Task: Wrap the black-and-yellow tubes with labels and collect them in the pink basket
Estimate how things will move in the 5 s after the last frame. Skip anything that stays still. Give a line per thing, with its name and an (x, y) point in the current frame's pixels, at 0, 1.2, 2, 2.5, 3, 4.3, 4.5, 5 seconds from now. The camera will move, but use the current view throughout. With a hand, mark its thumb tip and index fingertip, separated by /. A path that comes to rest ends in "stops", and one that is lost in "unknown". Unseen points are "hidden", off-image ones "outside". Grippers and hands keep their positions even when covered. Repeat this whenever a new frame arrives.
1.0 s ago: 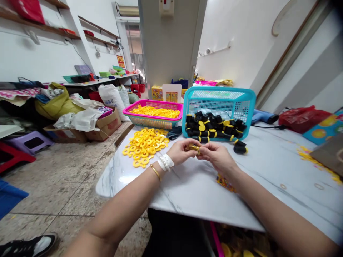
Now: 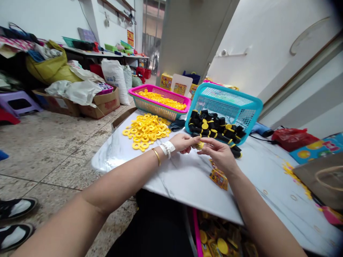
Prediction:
black-and-yellow tube with label: (199, 145) (197, 151) (262, 248) hidden hidden hidden hidden hidden
black tube with yellow cap: hidden hidden (186, 138) (187, 139) hidden hidden (197, 151) (197, 151)
yellow printed label sleeve: hidden hidden hidden hidden (203, 155) (204, 152) (201, 147) (208, 140)
left hand: (203, 136)/(194, 148) (202, 136)/(197, 148) (190, 146)/(184, 137) (190, 146)/(190, 138) (209, 151)/(203, 148) (205, 147)/(199, 152) (201, 139)/(195, 146) (203, 135)/(202, 142)
right hand: (202, 147)/(200, 140) (201, 151)/(200, 147) (260, 255)/(255, 244) (252, 243)/(241, 229) (206, 165)/(205, 150) (206, 150)/(207, 142) (203, 140)/(204, 149) (214, 135)/(208, 143)

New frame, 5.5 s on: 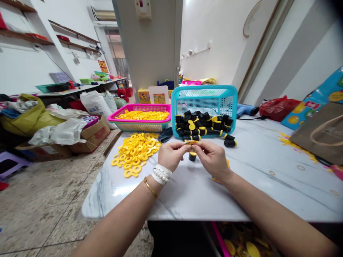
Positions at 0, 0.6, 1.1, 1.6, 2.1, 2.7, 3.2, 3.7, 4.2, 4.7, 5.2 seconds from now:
black tube with yellow cap: (192, 156) (196, 142) (193, 144) (194, 149) (196, 146) (190, 150) (189, 149) (187, 148) stops
yellow printed label sleeve: (191, 143) (180, 143) (184, 145) (185, 148) (187, 144) (188, 150) (187, 149) stops
left hand: (192, 146)/(190, 147) (178, 143)/(179, 143) (182, 144)/(183, 145) (182, 145)/(182, 146) (188, 143)/(186, 144) (188, 146)/(189, 150) (193, 152)/(191, 149) (193, 152)/(188, 150) stops
right hand: (194, 146)/(192, 150) (195, 147)/(193, 140) (192, 148)/(192, 140) (192, 153)/(193, 146) (193, 151)/(195, 142) (193, 155)/(192, 148) (191, 155)/(193, 149) (191, 151)/(191, 149) (190, 151)/(191, 151) stops

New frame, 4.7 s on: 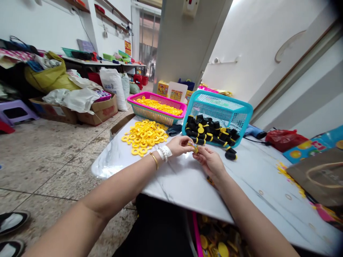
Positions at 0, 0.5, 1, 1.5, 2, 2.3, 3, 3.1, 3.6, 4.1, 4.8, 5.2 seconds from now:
black tube with yellow cap: (194, 148) (193, 147) (197, 149) (199, 149) (199, 151) (197, 151) (196, 152) (194, 154) (195, 152) (193, 155) (199, 216) hidden
yellow printed label sleeve: (193, 147) (192, 145) (195, 149) (198, 149) (198, 151) (196, 150) (195, 152) (194, 153) (194, 152) (192, 155) (198, 213) hidden
left hand: (198, 150)/(194, 147) (199, 150)/(194, 147) (198, 141)/(196, 151) (200, 143)/(199, 152) (199, 141)/(199, 156) (198, 142)/(197, 153) (199, 141)/(196, 154) (198, 140)/(196, 154) (197, 146)/(199, 149) (196, 144)/(195, 154) (206, 174)/(206, 177) (206, 168)/(205, 169)
right hand: (198, 147)/(197, 149) (197, 148)/(196, 150) (200, 148)/(199, 146) (203, 149)/(203, 148) (201, 151)/(201, 148) (200, 151)/(198, 147) (198, 155)/(200, 150) (197, 155)/(198, 150) (199, 152)/(199, 150) (195, 156)/(195, 152) (202, 228)/(200, 221) (259, 245)/(250, 235)

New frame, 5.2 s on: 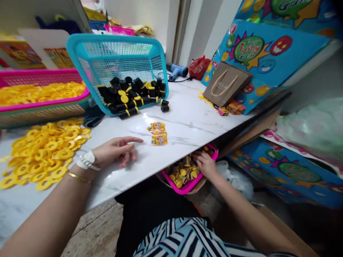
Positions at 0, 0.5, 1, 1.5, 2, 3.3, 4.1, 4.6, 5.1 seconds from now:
black tube with yellow cap: hidden hidden hidden (150, 111) (150, 111) (150, 111) (144, 111) (118, 125) (120, 127)
yellow printed label sleeve: hidden hidden (139, 124) (117, 133) (122, 132) (117, 128) (110, 130) (114, 128) (115, 130)
yellow printed label sleeve: hidden hidden hidden (125, 140) (132, 144) stops
left hand: (138, 147)/(144, 144) (126, 131)/(126, 135) (124, 131)/(127, 134) (121, 135)/(120, 144) (121, 136)/(126, 140) (114, 128)/(115, 131) (107, 129)/(109, 128) (112, 127)/(115, 125) (113, 127)/(113, 128)
right hand: (197, 159)/(193, 157) (175, 143)/(169, 139) (141, 124)/(140, 125) (116, 132)/(123, 134) (122, 131)/(120, 122) (120, 129)/(123, 134) (146, 114)/(145, 110) (121, 127)/(118, 122) (120, 129)/(120, 124)

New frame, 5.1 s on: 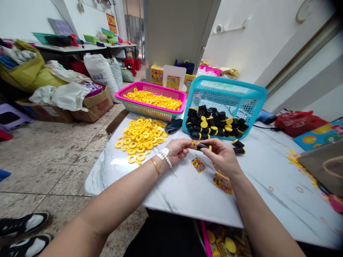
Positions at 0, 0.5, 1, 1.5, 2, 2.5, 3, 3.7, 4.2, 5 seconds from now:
black tube with yellow cap: (204, 147) (205, 144) (206, 146) (195, 147) (198, 143) (199, 145) (198, 144) (202, 143) (197, 145) (203, 153)
yellow printed label sleeve: (194, 145) (195, 144) (197, 144) (193, 146) (197, 143) (196, 144) (197, 144) (200, 144) (196, 145) (202, 152)
left hand: (193, 142)/(193, 143) (194, 141)/(195, 142) (194, 139)/(193, 142) (203, 149)/(199, 147) (203, 148)/(201, 144) (202, 148)/(197, 146) (201, 142)/(193, 147) (207, 148)/(200, 152) (203, 150)/(199, 145) (203, 147)/(202, 151)
right hand: (202, 148)/(201, 143) (206, 143)/(205, 141) (204, 148)/(206, 143) (200, 153)/(199, 142) (200, 151)/(202, 144) (199, 151)/(200, 145) (197, 150)/(200, 146) (207, 143)/(204, 137) (200, 149)/(198, 146) (206, 157)/(206, 152)

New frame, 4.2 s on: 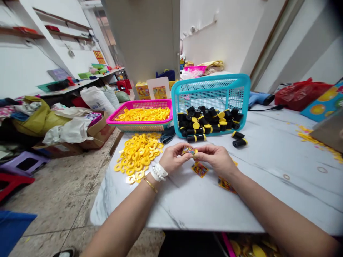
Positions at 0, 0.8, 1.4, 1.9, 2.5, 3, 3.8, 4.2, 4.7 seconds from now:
black tube with yellow cap: (190, 151) (196, 159) (193, 157) (238, 212) hidden hidden hidden hidden hidden
yellow printed label sleeve: (189, 151) (194, 158) (192, 157) (235, 211) hidden hidden hidden hidden hidden
yellow printed label sleeve: (199, 169) (199, 169) (199, 169) (199, 169) (200, 165) (200, 169) (194, 169) (199, 171) (190, 151)
left hand: (195, 156)/(193, 150) (192, 154)/(196, 157) (190, 148)/(194, 159) (198, 156)/(195, 155) (202, 164)/(198, 159) (198, 165)/(200, 166) (187, 150)/(187, 153) (185, 147)/(185, 152) (193, 154)/(189, 157)
right hand: (193, 155)/(193, 152) (199, 163)/(199, 157) (197, 161)/(194, 153) (240, 224)/(238, 217) (302, 254)/(298, 239) (294, 251)/(289, 243) (196, 165)/(197, 168) (197, 165)/(197, 165) (194, 153)/(194, 147)

